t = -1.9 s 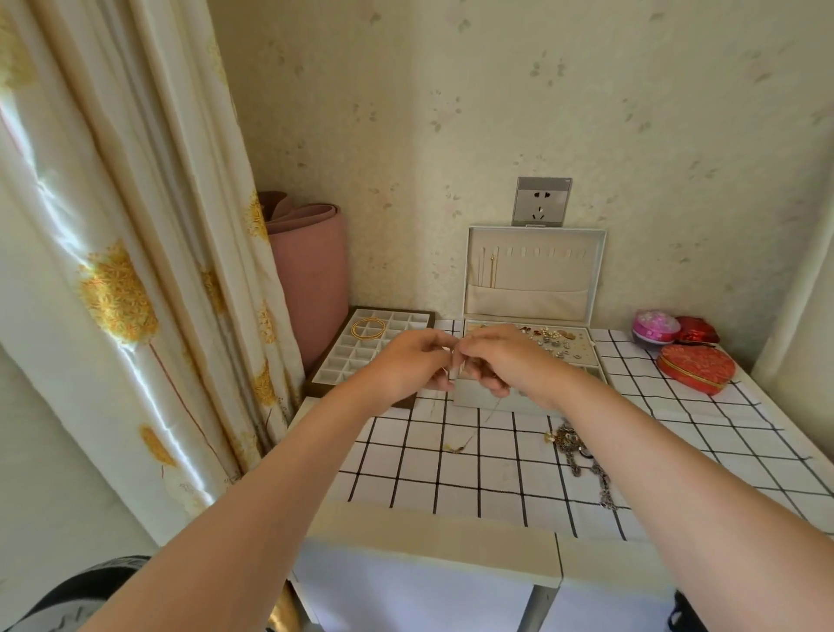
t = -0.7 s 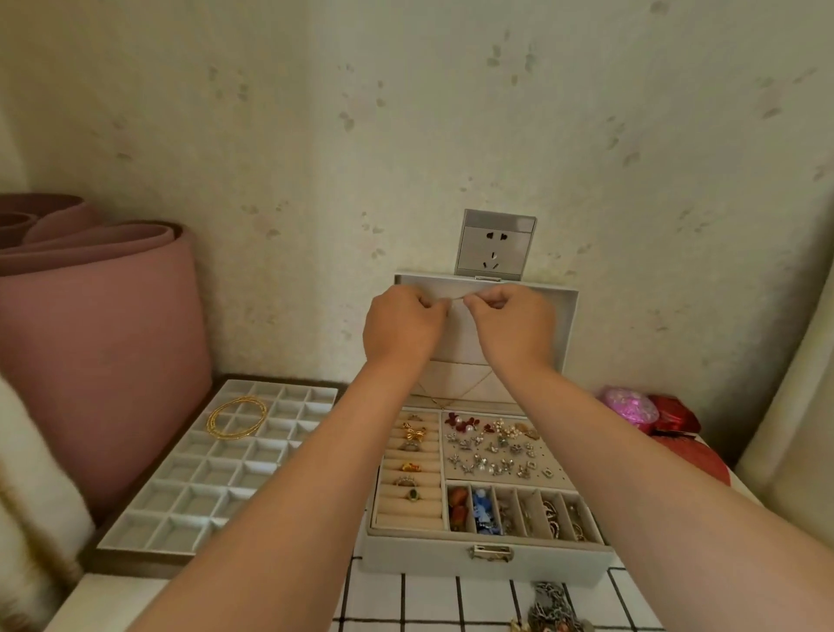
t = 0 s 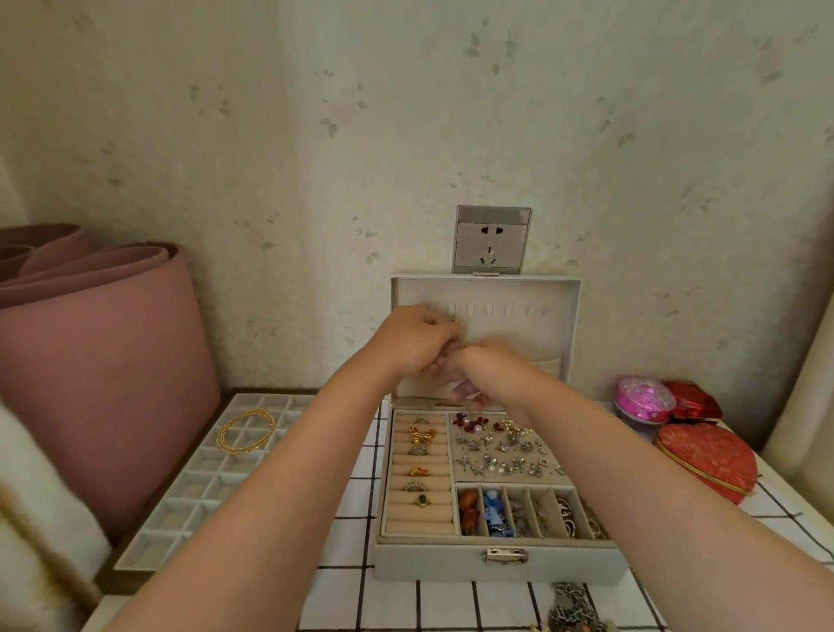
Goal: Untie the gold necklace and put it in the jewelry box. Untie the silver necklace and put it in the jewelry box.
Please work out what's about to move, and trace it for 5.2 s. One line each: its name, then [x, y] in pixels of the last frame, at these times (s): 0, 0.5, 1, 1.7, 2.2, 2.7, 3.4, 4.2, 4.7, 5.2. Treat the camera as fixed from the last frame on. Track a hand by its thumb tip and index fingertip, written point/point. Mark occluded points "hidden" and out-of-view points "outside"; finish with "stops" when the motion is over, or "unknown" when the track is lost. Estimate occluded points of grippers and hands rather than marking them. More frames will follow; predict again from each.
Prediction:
thin gold pendant necklace: [447, 362] [453, 340] [455, 345] [454, 335] [451, 328] [451, 337] stops
tangled silver chain necklaces: [571, 602] [571, 602] [571, 602] [571, 602] [571, 602] [571, 602] [567, 602] outside [533, 628] [548, 615]
jewelry bunch with ring pendant and gold pieces: [563, 625] [563, 625] [563, 625] [563, 625] [563, 625] [563, 625] outside outside outside outside
left hand: [450, 332]/[447, 352] [446, 363]/[458, 358] [467, 368]/[471, 380] [445, 352]/[442, 353] [439, 368]/[436, 359] [446, 363]/[445, 343] [559, 625]/[565, 621] outside outside outside/[385, 602]
right hand: [441, 364]/[434, 368] [454, 355]/[454, 372] [480, 370]/[473, 381] [463, 326]/[460, 336] [449, 360]/[442, 356] [467, 363]/[460, 350] outside/[575, 621] outside outside/[492, 617] outside/[521, 605]

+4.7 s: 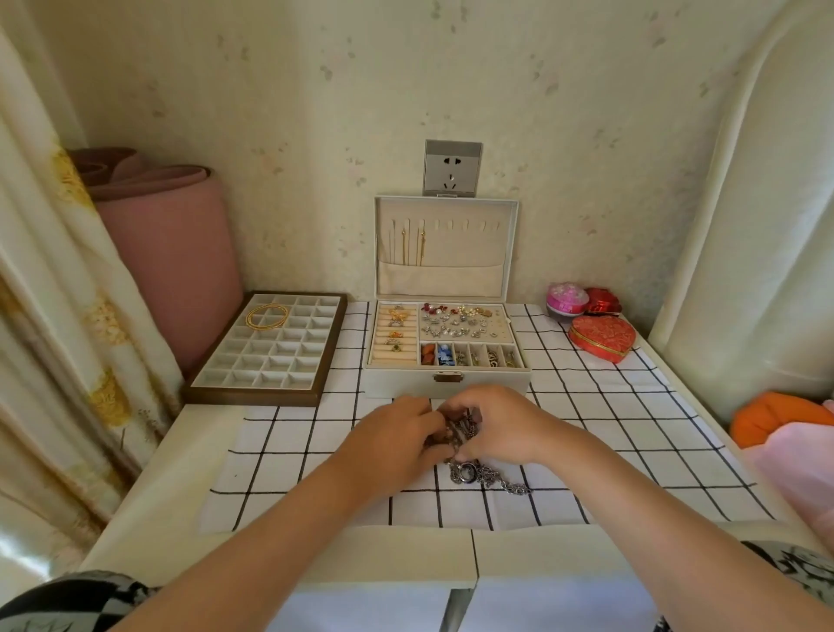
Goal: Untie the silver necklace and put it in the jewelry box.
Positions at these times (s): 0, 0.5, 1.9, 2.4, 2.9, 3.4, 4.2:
tangled silver chain necklaces: [477, 456] [488, 450] [488, 458] [483, 457] [479, 454] [486, 462] [490, 431]
jewelry bunch with ring pendant and gold pieces: [447, 440] [384, 440] [365, 436] [370, 414] stops
left hand: [452, 445]/[444, 430] [375, 464]/[372, 405] [365, 424]/[364, 419] [450, 446]/[459, 440] [446, 459]/[461, 423] [467, 414]/[469, 415] [461, 402]/[462, 397]
right hand: [454, 455]/[437, 406] [485, 466]/[457, 404] [464, 413]/[450, 410] [493, 442]/[474, 422] [503, 444]/[491, 424] [490, 412]/[478, 406] [498, 352]/[484, 376]

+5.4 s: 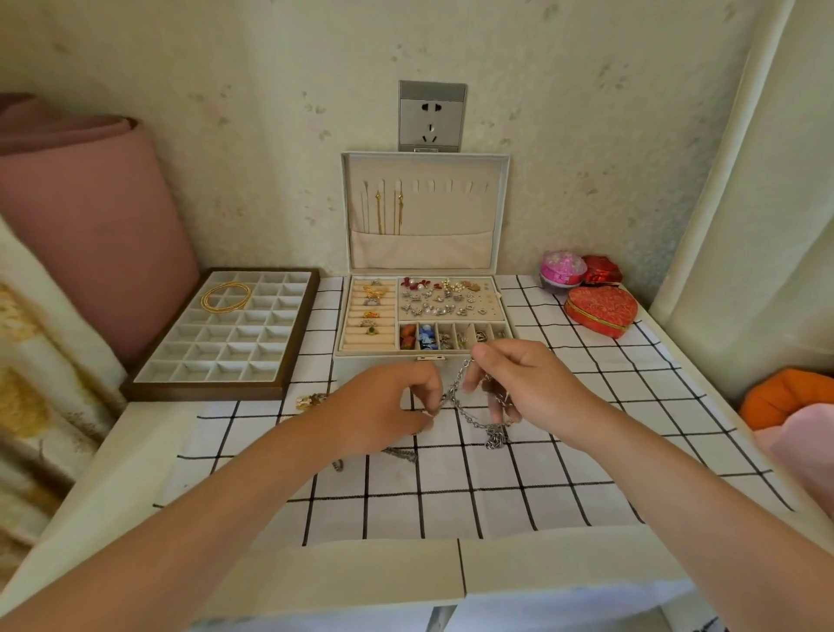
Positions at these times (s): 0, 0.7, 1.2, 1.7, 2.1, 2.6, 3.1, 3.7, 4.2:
tangled silver chain necklaces: [472, 414] [473, 409] [476, 430] [502, 417] [507, 413] [505, 427] [514, 431] [513, 417] [485, 415]
left hand: [426, 423]/[434, 412] [361, 409]/[400, 414] [407, 478]/[433, 431] [490, 418]/[490, 409] [470, 393]/[480, 414] [471, 388]/[480, 413] [489, 403]/[489, 401] [507, 418]/[516, 407] [484, 370]/[467, 395]
right hand: [475, 345]/[472, 384] [481, 355]/[478, 381] [483, 389]/[488, 415] [494, 379]/[493, 391] [515, 378]/[514, 379] [519, 430]/[525, 445] [500, 411]/[496, 407] [510, 378]/[506, 391] [494, 378]/[500, 383]

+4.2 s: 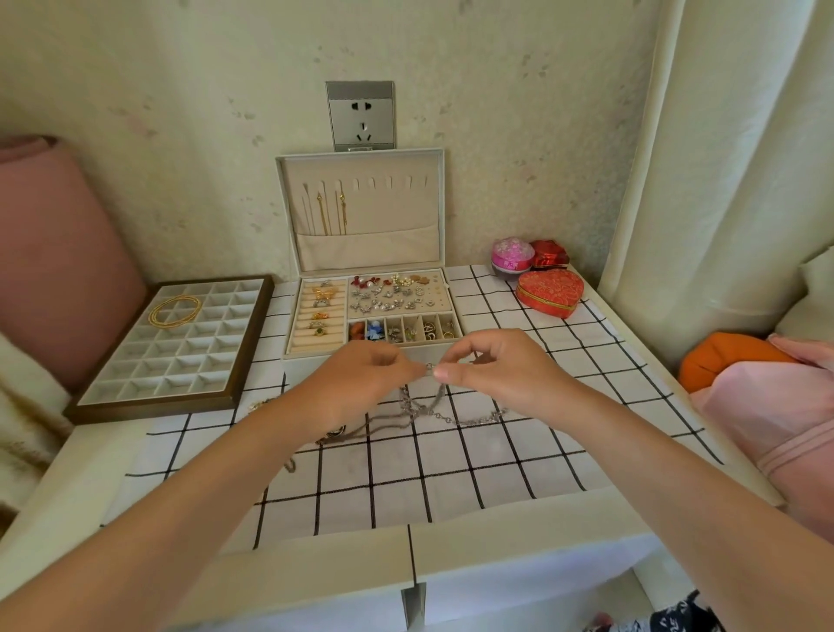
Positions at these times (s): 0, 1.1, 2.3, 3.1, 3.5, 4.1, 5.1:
tangled silver chain necklaces: [427, 403] [423, 381] [375, 410] [381, 452] [387, 458] [415, 434] [395, 404]
left hand: [423, 360]/[411, 386] [391, 372]/[369, 364] [358, 382]/[346, 384] [355, 472]/[333, 485] [391, 439]/[397, 427] [414, 434]/[405, 421] [388, 371]/[398, 382]
right hand: [432, 366]/[440, 370] [470, 372]/[468, 370] [448, 413]/[462, 417] [417, 446]/[435, 451] [411, 427]/[404, 421] [423, 436]/[417, 430] [427, 387]/[416, 385]

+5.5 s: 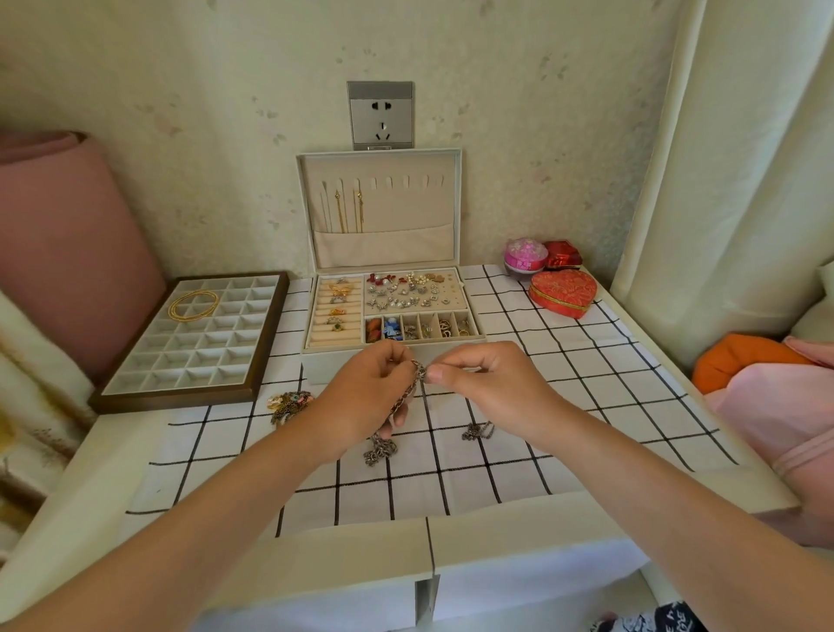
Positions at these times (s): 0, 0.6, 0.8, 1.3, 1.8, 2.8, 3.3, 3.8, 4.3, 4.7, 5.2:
tangled silver chain necklaces: [414, 395] [406, 391] [407, 378] [403, 374] [406, 392] [413, 436] [425, 432] [411, 404] [413, 405] [413, 398] [413, 441]
left hand: [412, 364]/[417, 373] [395, 357]/[402, 362] [374, 328]/[369, 346] [367, 315]/[370, 318] [366, 344]/[371, 361] [368, 453]/[342, 473] [424, 433]/[418, 433] [400, 368]/[399, 373] [344, 330]/[353, 358] [359, 348]/[333, 365] [382, 466]/[360, 482]
right hand: [429, 372]/[424, 373] [451, 357]/[450, 379] [473, 351]/[458, 374] [471, 348]/[482, 379] [460, 329]/[480, 364] [469, 418]/[506, 428] [435, 427]/[433, 427] [454, 366]/[447, 375] [460, 393]/[451, 400] [467, 388]/[469, 405] [460, 374]/[447, 377]

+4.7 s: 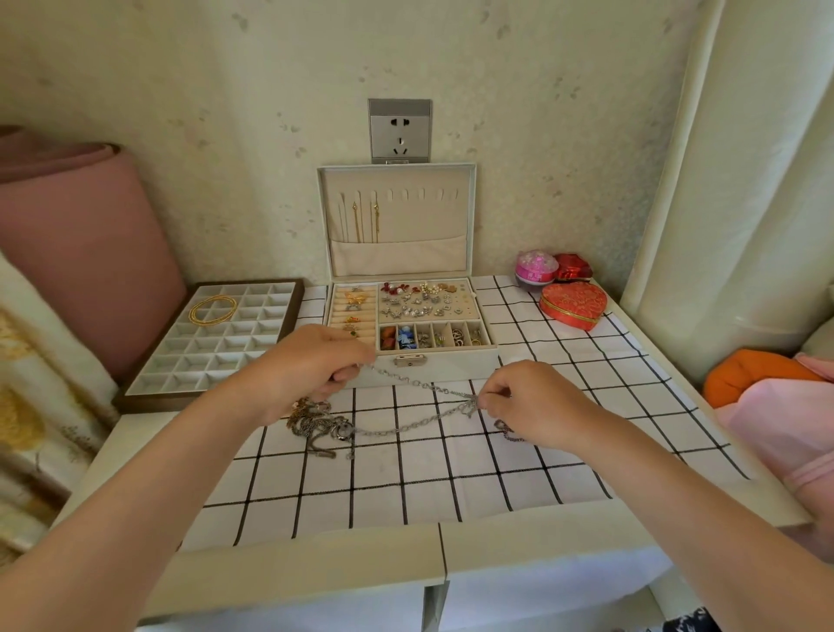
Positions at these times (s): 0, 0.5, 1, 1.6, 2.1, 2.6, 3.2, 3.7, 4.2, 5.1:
tangled silver chain necklaces: [427, 405] [427, 448] [430, 439] [425, 420] [428, 413] [434, 427] [451, 397] [466, 406] [471, 411] [483, 411]
left hand: [377, 355]/[352, 371] [397, 471]/[376, 486] [447, 407]/[449, 413] [389, 360]/[394, 366] [390, 309]/[399, 333] [375, 366]/[367, 390] [392, 393]/[383, 395] [464, 387]/[463, 358] [462, 394]/[469, 379] [463, 398]/[465, 414]
right hand: [479, 397]/[481, 414] [473, 383]/[461, 385] [463, 376]/[456, 374] [453, 420]/[451, 397] [449, 457]/[442, 439] [469, 455]/[493, 424] [483, 366]/[496, 373] [462, 370]/[483, 372] [464, 370]/[483, 369] [519, 379]/[513, 378]

